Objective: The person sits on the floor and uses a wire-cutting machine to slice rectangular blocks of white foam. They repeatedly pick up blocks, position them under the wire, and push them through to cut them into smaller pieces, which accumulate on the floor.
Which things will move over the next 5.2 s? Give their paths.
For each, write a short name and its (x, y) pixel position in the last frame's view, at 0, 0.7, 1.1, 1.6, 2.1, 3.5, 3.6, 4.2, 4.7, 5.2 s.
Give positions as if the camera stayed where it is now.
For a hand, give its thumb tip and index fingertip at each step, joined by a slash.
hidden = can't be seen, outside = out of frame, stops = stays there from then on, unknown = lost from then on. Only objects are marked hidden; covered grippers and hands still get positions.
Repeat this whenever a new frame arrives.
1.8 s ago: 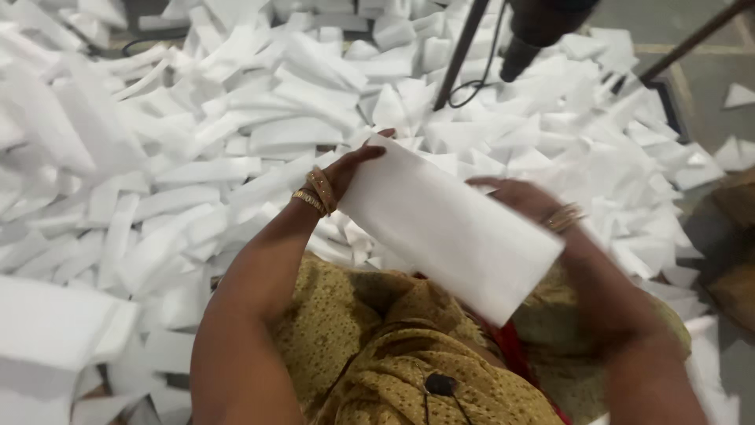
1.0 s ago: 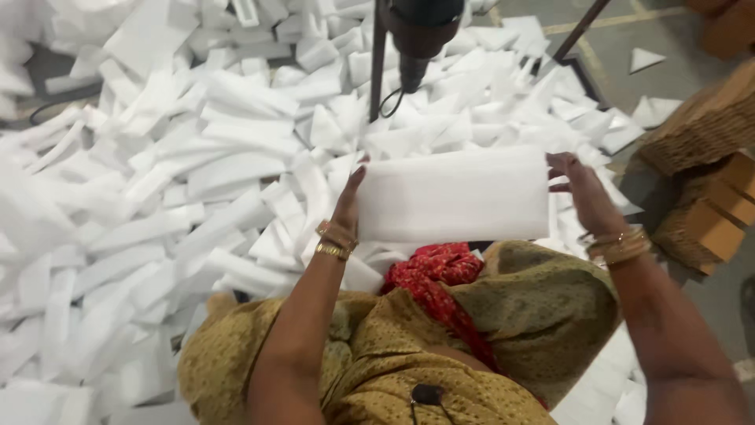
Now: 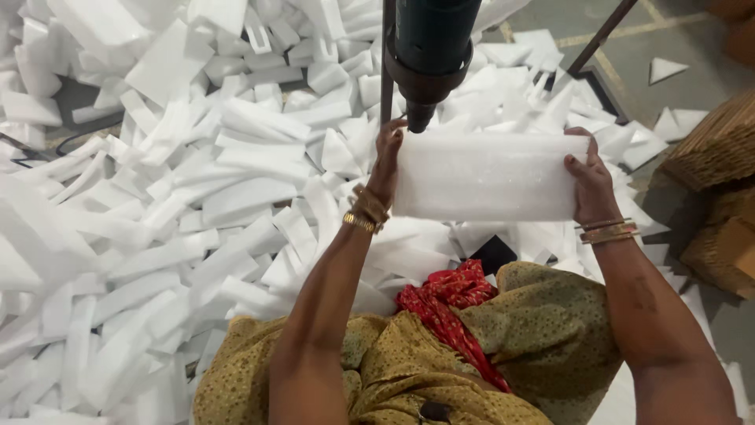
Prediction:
long white foam box: (488, 177) (434, 203) (400, 254) (413, 240) (424, 234) (446, 229) (446, 228) (452, 192) (462, 149) (439, 193)
left hand: (398, 134)/(406, 121) (310, 174)/(349, 162) (296, 194)/(318, 197) (321, 227)/(328, 210) (362, 209)/(349, 180) (393, 202)/(380, 157) (394, 202)/(381, 158) (386, 166)/(386, 164) (398, 105)/(389, 106) (368, 158)/(380, 167)
right hand: (565, 158)/(567, 135) (515, 230)/(522, 192) (481, 331)/(453, 300) (483, 283)/(458, 284) (475, 234)/(476, 196) (427, 202)/(428, 179) (427, 202)/(428, 179) (438, 222)/(436, 179) (456, 158)/(461, 132) (420, 202)/(425, 178)

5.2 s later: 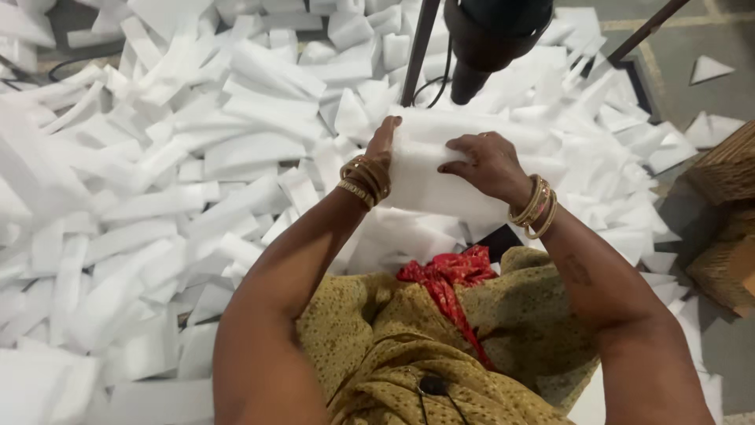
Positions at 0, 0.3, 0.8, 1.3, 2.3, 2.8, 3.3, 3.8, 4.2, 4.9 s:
long white foam box: (462, 168) (449, 203) (403, 216) (298, 140) (340, 190) (373, 192) (380, 157) (375, 154) (382, 162) (377, 173)
small square white foam piece: hidden hidden hidden (406, 174) (432, 166) (466, 177) (469, 165) (475, 167) (478, 166) (471, 173)
left hand: (394, 123)/(404, 135) (387, 117)/(389, 114) (370, 134)/(382, 129) (250, 104)/(240, 93) (237, 138)/(264, 159) (287, 130)/(290, 161) (310, 138)/(302, 116) (295, 138)/(303, 129) (298, 144)/(309, 132) (295, 159)/(303, 158)
right hand: (443, 173)/(451, 149) (437, 178)/(436, 166) (420, 175)/(414, 173) (433, 169)/(442, 158) (432, 174)/(435, 152) (466, 181)/(481, 176) (470, 168)/(469, 156) (490, 163)/(482, 144) (488, 157)/(476, 142) (471, 157)/(469, 132)

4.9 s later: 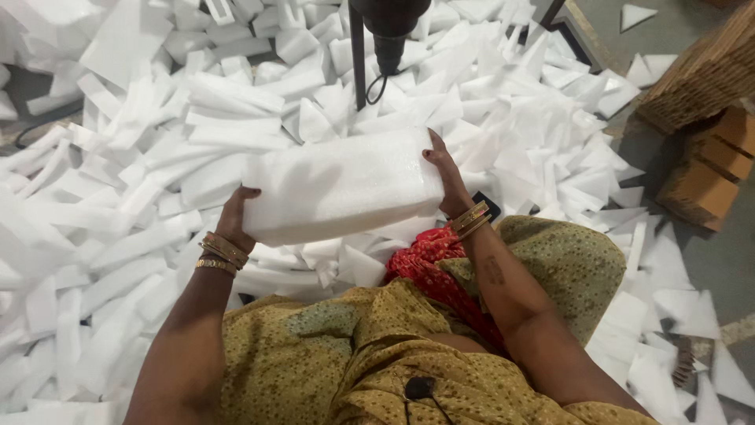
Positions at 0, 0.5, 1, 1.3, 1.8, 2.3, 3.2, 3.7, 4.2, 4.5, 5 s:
long white foam box: (340, 187) (329, 166) (318, 157) (328, 178) (313, 223) (305, 256) (305, 256) (324, 223) (320, 146) (321, 154) (322, 225)
small square white foam piece: (432, 169) (420, 139) (408, 123) (420, 153) (424, 193) (424, 209) (412, 234) (414, 202) (407, 125) (406, 144) (401, 215)
left hand: (255, 190)/(265, 186) (249, 184)/(259, 180) (236, 183)/(235, 172) (248, 193)/(243, 176) (185, 189)/(217, 196) (226, 242)/(219, 215) (379, 224)/(338, 213) (380, 195)/(353, 184) (371, 104)/(345, 96) (374, 120)/(350, 117) (381, 195)/(351, 191)
right hand: (427, 154)/(422, 129) (416, 124)/(412, 98) (402, 100)/(396, 68) (414, 142)/(402, 110) (420, 177)/(402, 139) (438, 217)/(404, 150) (419, 190)/(393, 195) (425, 155)/(397, 165) (422, 66)/(400, 74) (409, 91)/(385, 93) (395, 169)/(381, 170)

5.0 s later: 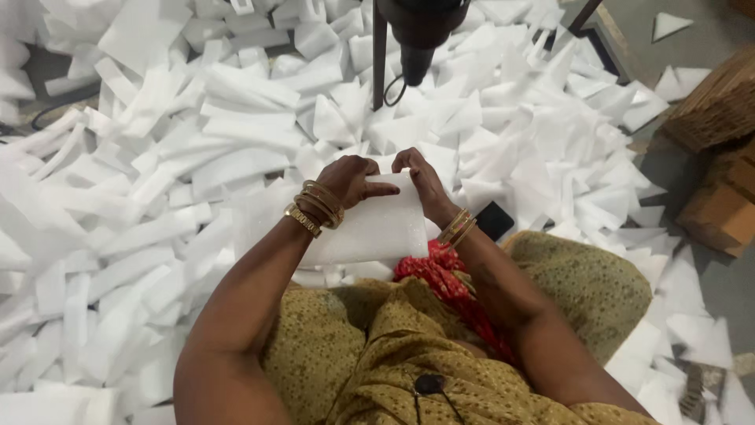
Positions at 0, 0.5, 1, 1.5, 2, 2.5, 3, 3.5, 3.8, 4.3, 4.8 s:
long white foam box: (336, 221) (385, 219) (341, 190) (338, 158) (372, 137) (381, 187) (457, 185) (484, 176) (491, 170) (491, 146) (465, 181)
left hand: (398, 193)/(366, 188) (352, 159)/(356, 154) (243, 137)/(285, 128) (253, 148)/(273, 147) (282, 140)/(288, 120) (278, 176)/(284, 139) (334, 159)/(334, 127) (389, 151)/(383, 121) (391, 140)/(389, 126) (396, 87)/(402, 74) (360, 141)/(375, 146)
right hand: (414, 168)/(399, 167) (498, 158)/(476, 124) (406, 222)/(388, 199) (424, 211)/(411, 200) (444, 193)/(450, 176) (472, 185)/(469, 172) (577, 148)/(555, 134) (582, 149)/(566, 132) (586, 144)/(566, 126) (593, 139)/(579, 116) (549, 147)/(537, 126)

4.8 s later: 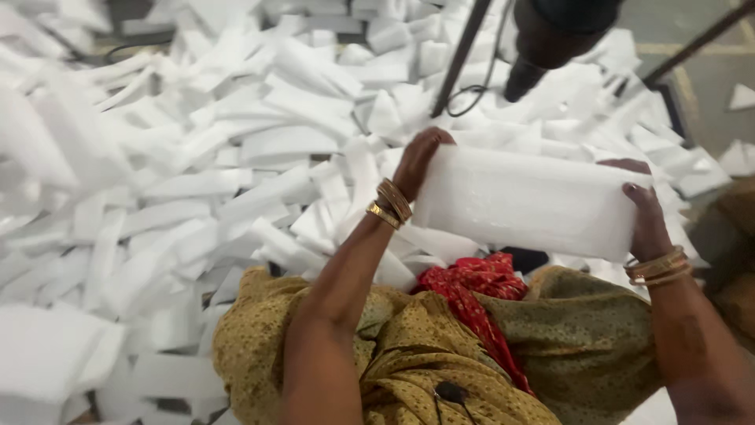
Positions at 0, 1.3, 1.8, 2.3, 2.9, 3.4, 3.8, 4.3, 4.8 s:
long white foam box: (528, 201) (506, 227) (514, 213) (531, 162) (538, 169) (531, 200) (558, 241) (594, 218) (609, 189)
left hand: (436, 137)/(446, 147) (450, 178)/(448, 141) (469, 188)/(455, 142) (467, 126)/(462, 99) (468, 124)/(476, 112) (466, 148)/(474, 131) (531, 196)/(532, 177) (597, 204)/(613, 173) (559, 209)/(539, 149)
right hand: (625, 187)/(614, 164) (563, 242)/(561, 206) (494, 214)/(494, 185) (496, 163)/(501, 127) (497, 166)/(499, 136) (503, 184)/(491, 168) (531, 213)/(528, 191) (590, 232)/(601, 202) (624, 200)/(640, 174)

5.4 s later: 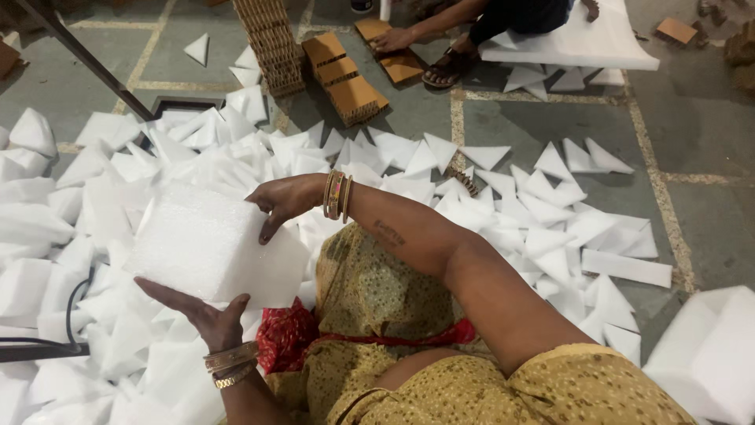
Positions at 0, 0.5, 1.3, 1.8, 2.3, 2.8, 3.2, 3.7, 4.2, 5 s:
long white foam box: (224, 248) (239, 270) (279, 301) (306, 293) (287, 267) (298, 279) (293, 260) (268, 202) (272, 198) (274, 204)
left hand: (255, 293)/(142, 282) (233, 289)/(137, 277) (204, 263)/(185, 223) (234, 251)/(202, 225) (296, 264)/(225, 230) (267, 275)/(233, 236) (245, 273)/(224, 248) (238, 266)/(167, 266) (220, 271)/(163, 259) (219, 275)/(176, 266)
right hand: (263, 245)/(260, 230) (249, 229)/(256, 230) (263, 212)/(239, 199) (278, 210)/(253, 194) (282, 184)/(271, 163) (277, 207)/(278, 172) (282, 188)/(289, 151) (305, 137)/(318, 118) (305, 134)/(318, 119) (310, 148)/(326, 130)

